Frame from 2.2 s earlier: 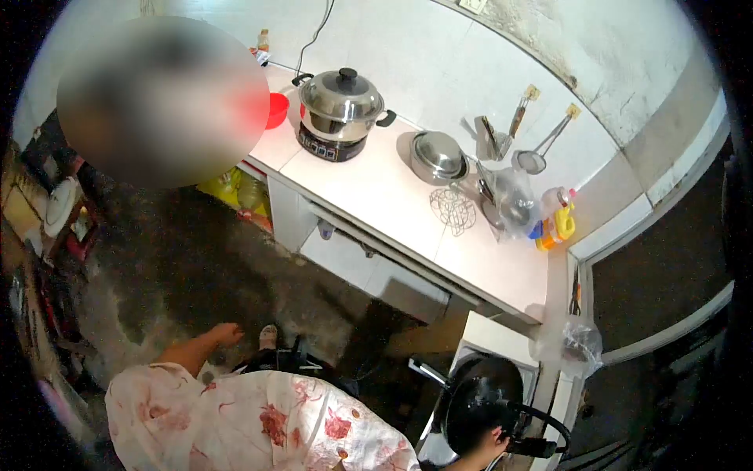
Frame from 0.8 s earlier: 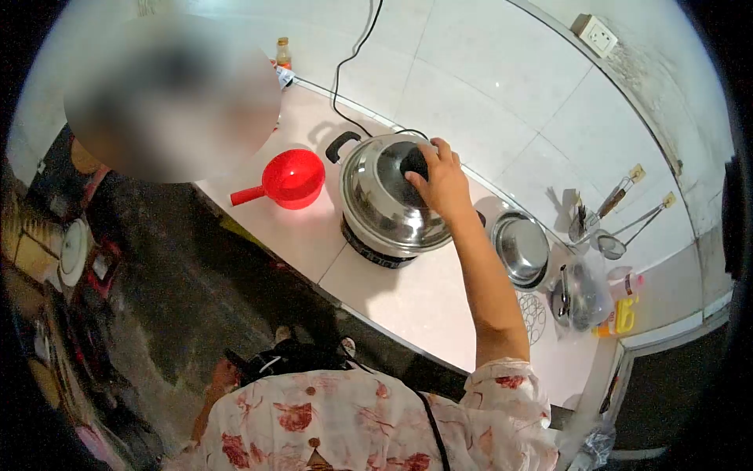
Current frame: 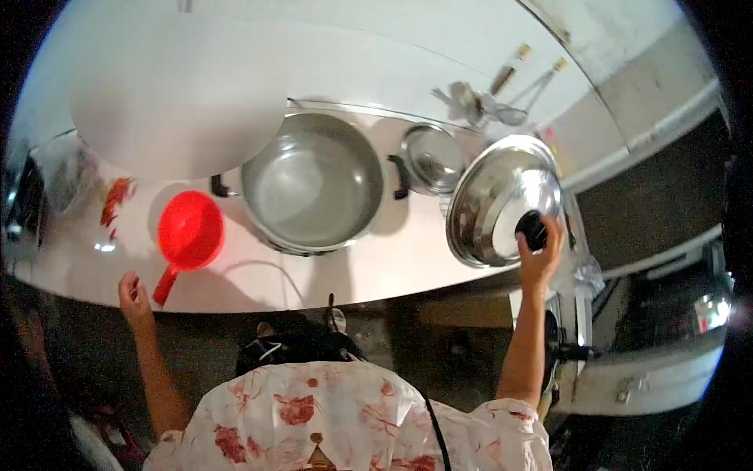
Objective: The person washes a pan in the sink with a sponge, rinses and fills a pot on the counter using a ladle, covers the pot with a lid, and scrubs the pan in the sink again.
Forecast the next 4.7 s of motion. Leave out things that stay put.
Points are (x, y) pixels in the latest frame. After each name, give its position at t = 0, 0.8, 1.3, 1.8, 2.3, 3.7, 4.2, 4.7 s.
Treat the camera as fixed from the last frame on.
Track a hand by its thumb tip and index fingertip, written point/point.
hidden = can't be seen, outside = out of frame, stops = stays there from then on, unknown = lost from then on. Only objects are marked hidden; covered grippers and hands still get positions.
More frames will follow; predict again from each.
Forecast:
steel pot lid with black knob: (506, 206) (516, 272) (512, 268) stops
steel electric pot with black handles: (312, 185) (312, 185) (312, 185) (312, 185) (312, 181) (301, 183) (273, 170) (252, 164)
left hand: (139, 285)/(133, 275) (208, 301)/(200, 291) (222, 353)/(214, 346) (173, 319)/(169, 312) (185, 201)/(189, 196) (203, 149)/(207, 160) (180, 133)/(188, 146) (165, 136)/(180, 149)
right hand: (522, 236)/(544, 217) (529, 270)/(538, 258) (527, 255)/(534, 245) (457, 217)/(457, 210) (396, 161)/(390, 172) (396, 158)/(393, 172) (355, 155)/(359, 164) (298, 159)/(305, 163)

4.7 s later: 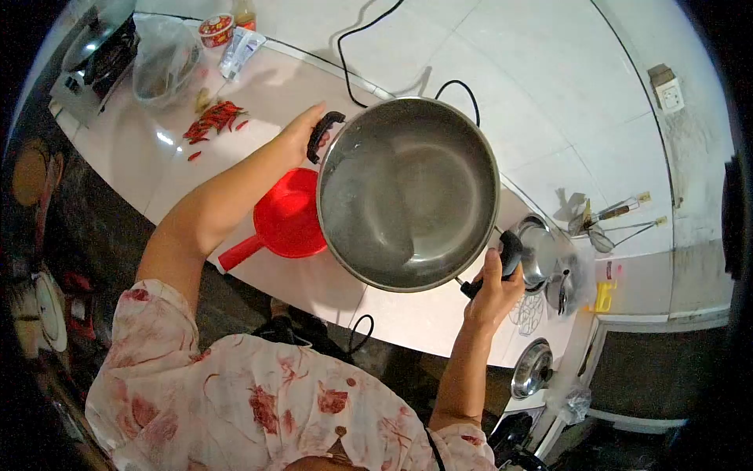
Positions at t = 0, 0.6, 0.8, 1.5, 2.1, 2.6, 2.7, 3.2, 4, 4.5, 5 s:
steel electric pot with black handles: (408, 194) (397, 180) (396, 177) (387, 170) (399, 176) (431, 220) (434, 220) (441, 226) (439, 239) stops
red plastic water ladle: (288, 215) (288, 215) (288, 215) (288, 215) (288, 215) (288, 215) (288, 215) (288, 215) (291, 221) (336, 324) (485, 419)
left hand: (322, 103)/(331, 126) (313, 105)/(320, 124) (309, 106)/(318, 124) (295, 110)/(313, 116) (286, 101)/(302, 117) (369, 115)/(368, 141) (379, 115)/(378, 142) (394, 138)/(392, 160) (266, 249)/(272, 252) (311, 356)/(313, 342) (476, 442)/(470, 434)
right hand: (493, 250)/(493, 254) (457, 236)/(465, 230) (451, 236)/(458, 234) (333, 285)/(356, 283) (473, 254)/(479, 259) (515, 262)/(511, 266) (515, 260)/(511, 266) (515, 251)/(510, 257) (455, 376)/(444, 377) (462, 437)/(455, 436) outside

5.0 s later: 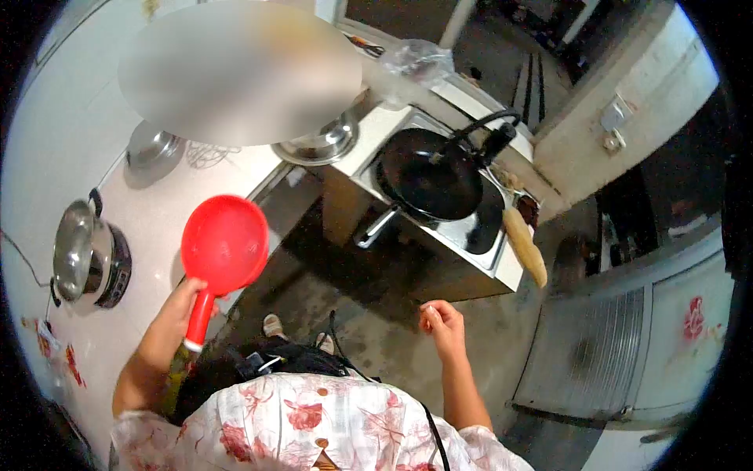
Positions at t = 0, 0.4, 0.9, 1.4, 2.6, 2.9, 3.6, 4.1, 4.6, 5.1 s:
red plastic water ladle: (224, 246) (364, 151) (378, 135) (386, 124) (424, 175) (422, 172) (422, 173) (422, 173) (422, 172) (421, 157)
left hand: (204, 283)/(217, 280) (347, 162)/(345, 160) (375, 136)/(360, 121) (385, 134)/(374, 100) (423, 174)/(418, 180) (422, 171)/(417, 178) (422, 172)/(416, 177) (422, 172)/(416, 178) (423, 171)/(416, 177) (427, 157)/(411, 143)
right hand: (425, 309)/(420, 310) (490, 313)/(485, 316) (513, 273)/(509, 277) (513, 222)/(509, 227) (470, 170)/(468, 165) (474, 178)/(472, 175) (475, 180)/(473, 178) (474, 181)/(471, 178) (467, 179)/(463, 176) (441, 181)/(435, 179)

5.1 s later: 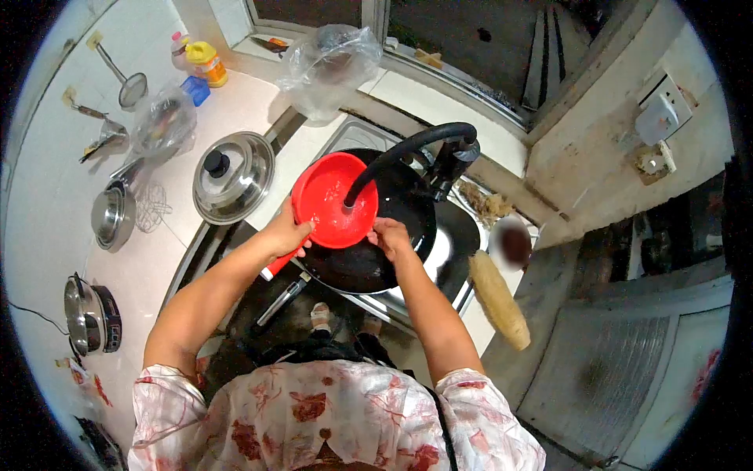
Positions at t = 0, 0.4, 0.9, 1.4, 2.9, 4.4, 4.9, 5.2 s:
red plastic water ladle: (334, 203) (335, 199) (335, 195) (342, 212) (336, 240) (66, 345) (65, 340) (52, 331)
left hand: (313, 224)/(300, 199) (308, 222)/(289, 184) (310, 218)/(292, 183) (317, 231)/(313, 226) (310, 250)/(312, 271) (69, 368)/(76, 368) (70, 358)/(61, 359) (63, 356)/(49, 351)
right hand: (375, 223)/(368, 220) (359, 215)/(357, 219) (357, 216)/(354, 212) (403, 205)/(407, 199) (412, 213)/(407, 203) (144, 297)/(144, 288) (107, 257)/(108, 252) (92, 266)/(92, 261)

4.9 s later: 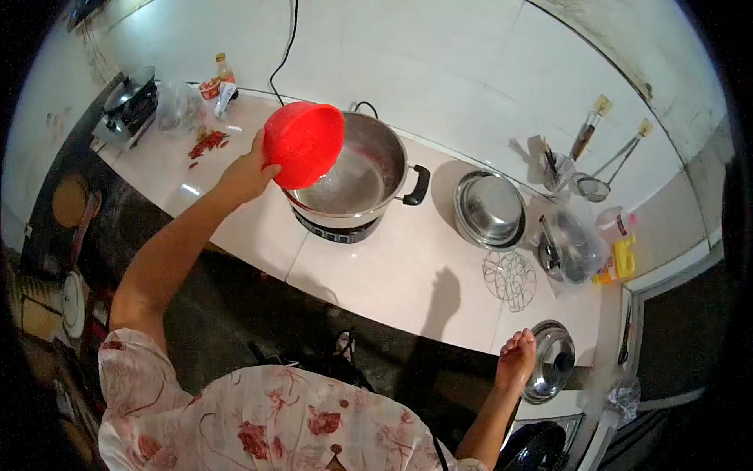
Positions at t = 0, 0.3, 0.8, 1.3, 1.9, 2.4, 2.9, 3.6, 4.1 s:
red plastic water ladle: (302, 145) (311, 111) (212, 111) (217, 202) (217, 193) stops
left hand: (275, 169)/(257, 129) (272, 147)/(265, 99) (190, 135)/(192, 127) (195, 213)/(198, 208) (267, 131)/(270, 136) (283, 119)/(288, 133) (281, 119)/(287, 131) (279, 124)/(283, 133) (276, 121)/(281, 132)
right hand: (525, 338)/(526, 332) (508, 304)/(510, 297) (408, 280)/(410, 272) (348, 202)/(344, 196) (350, 175)/(361, 171) (290, 143)/(289, 156) (298, 136)/(311, 112) (299, 225)/(318, 187) (334, 206)/(343, 212)

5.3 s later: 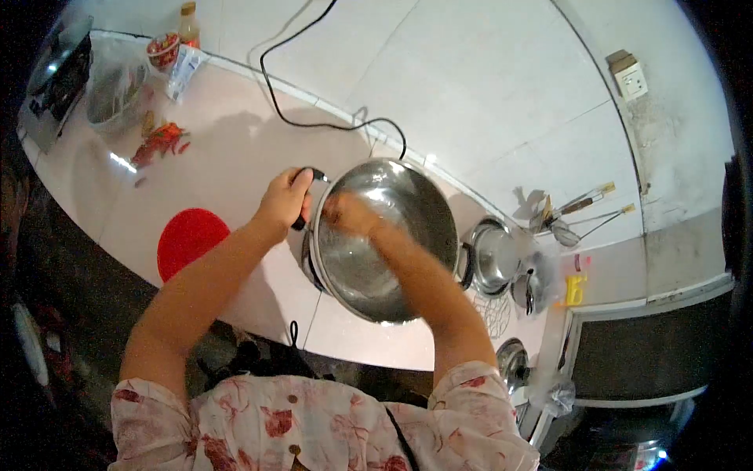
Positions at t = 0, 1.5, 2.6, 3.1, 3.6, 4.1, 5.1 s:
right hand: (340, 220)/(337, 216) (335, 266)/(336, 262) (358, 239)/(358, 249) (355, 258)/(358, 269) (329, 264)/(333, 273) (339, 248)/(340, 256) (348, 203)/(343, 213)

